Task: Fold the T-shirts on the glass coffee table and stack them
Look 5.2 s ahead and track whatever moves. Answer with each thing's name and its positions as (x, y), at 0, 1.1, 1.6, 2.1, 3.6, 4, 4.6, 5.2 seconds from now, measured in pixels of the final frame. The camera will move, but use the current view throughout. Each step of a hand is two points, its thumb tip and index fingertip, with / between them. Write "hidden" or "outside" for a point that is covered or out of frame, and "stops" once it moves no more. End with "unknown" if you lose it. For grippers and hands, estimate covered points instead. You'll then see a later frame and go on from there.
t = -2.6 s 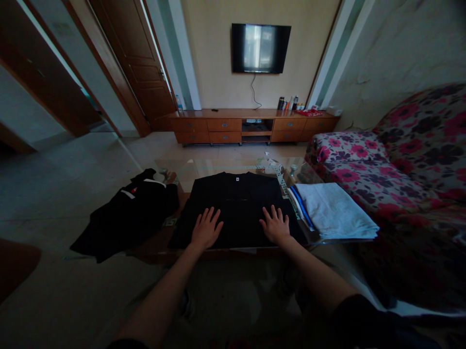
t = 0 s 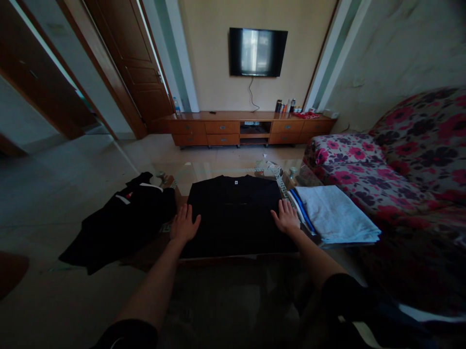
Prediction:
black T-shirt with small chest print: (237, 215) (236, 219) (236, 218) (236, 218) (237, 234) stops
left hand: (199, 216)/(190, 206) (195, 214)/(184, 208) (199, 196)/(191, 189) (198, 190)/(196, 186) (192, 249)/(199, 235) (215, 249)/(221, 246) (209, 255)/(214, 251) (212, 254)/(215, 249)
right hand: (272, 211)/(281, 202) (278, 205)/(286, 197) (273, 189)/(277, 183) (267, 184)/(272, 181) (282, 240)/(275, 229) (266, 239)/(263, 237) (275, 245)/(269, 236) (286, 234)/(278, 225)

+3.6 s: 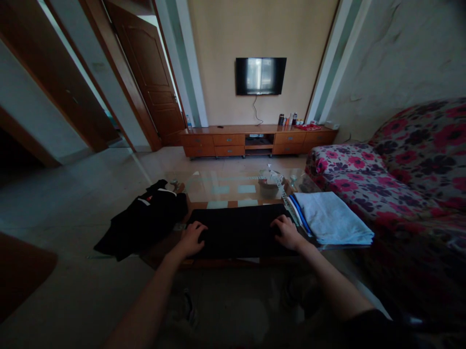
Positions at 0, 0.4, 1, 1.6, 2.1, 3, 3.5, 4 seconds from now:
left hand: (201, 243)/(207, 231) (220, 242)/(225, 241) (215, 248)/(219, 244) (217, 247)/(220, 243) (216, 246)/(220, 244) (233, 239)/(241, 229) (238, 237)/(241, 237) (234, 241)/(241, 240)
right hand: (279, 237)/(273, 228) (264, 235)/(262, 235) (272, 242)/(267, 234) (283, 232)/(276, 224) (289, 234)/(286, 234) (284, 222)/(282, 219) (290, 226)/(284, 222) (293, 225)/(286, 222)

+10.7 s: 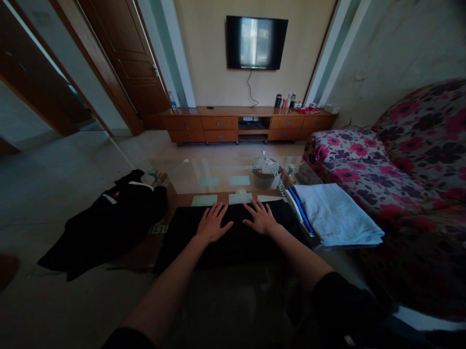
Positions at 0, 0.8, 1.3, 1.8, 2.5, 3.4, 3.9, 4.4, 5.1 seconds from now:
left hand: (231, 223)/(227, 206) (230, 220)/(229, 206) (213, 215)/(206, 203) (201, 215)/(193, 204) (226, 223)/(221, 210) (239, 236)/(238, 220) (196, 227)/(189, 213) (183, 225)/(170, 217) (183, 224)/(181, 225)
right hand: (243, 222)/(245, 204) (235, 218)/(238, 204) (254, 210)/(260, 197) (268, 207)/(276, 197) (242, 221)/(248, 206) (245, 229)/(249, 212) (273, 214)/(283, 203) (269, 219)/(279, 207) (256, 235)/(254, 226)

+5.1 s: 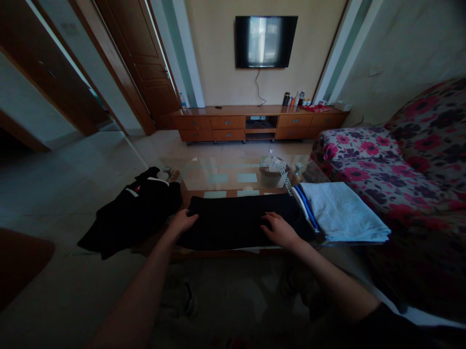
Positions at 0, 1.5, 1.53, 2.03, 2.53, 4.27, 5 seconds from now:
black T-shirt with small chest print: (242, 222) (237, 209) (238, 210) (247, 216) stops
right hand: (263, 227)/(261, 219) (247, 196)/(251, 192) (249, 196)/(252, 192) (265, 206)/(265, 202) (269, 208)/(269, 204) (277, 211)/(275, 204) (261, 211)/(263, 198)

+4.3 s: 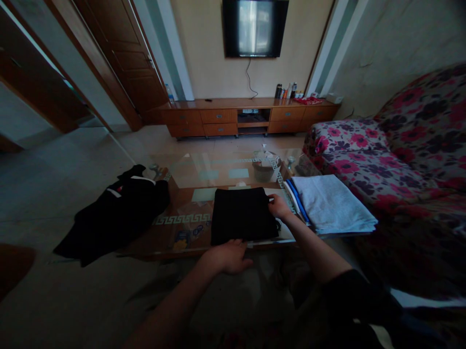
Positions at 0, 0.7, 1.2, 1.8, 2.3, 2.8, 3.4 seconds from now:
left hand: (252, 261)/(250, 249) (237, 217)/(231, 203) (236, 220)/(229, 204) (232, 206)/(224, 194) (232, 208)/(224, 193) (230, 206)/(222, 193) (235, 214)/(232, 200)
right hand: (268, 206)/(266, 199) (252, 207)/(253, 194) (247, 214)/(250, 199) (246, 213)/(250, 199) (245, 212)/(249, 198) (248, 203)/(253, 189) unknown

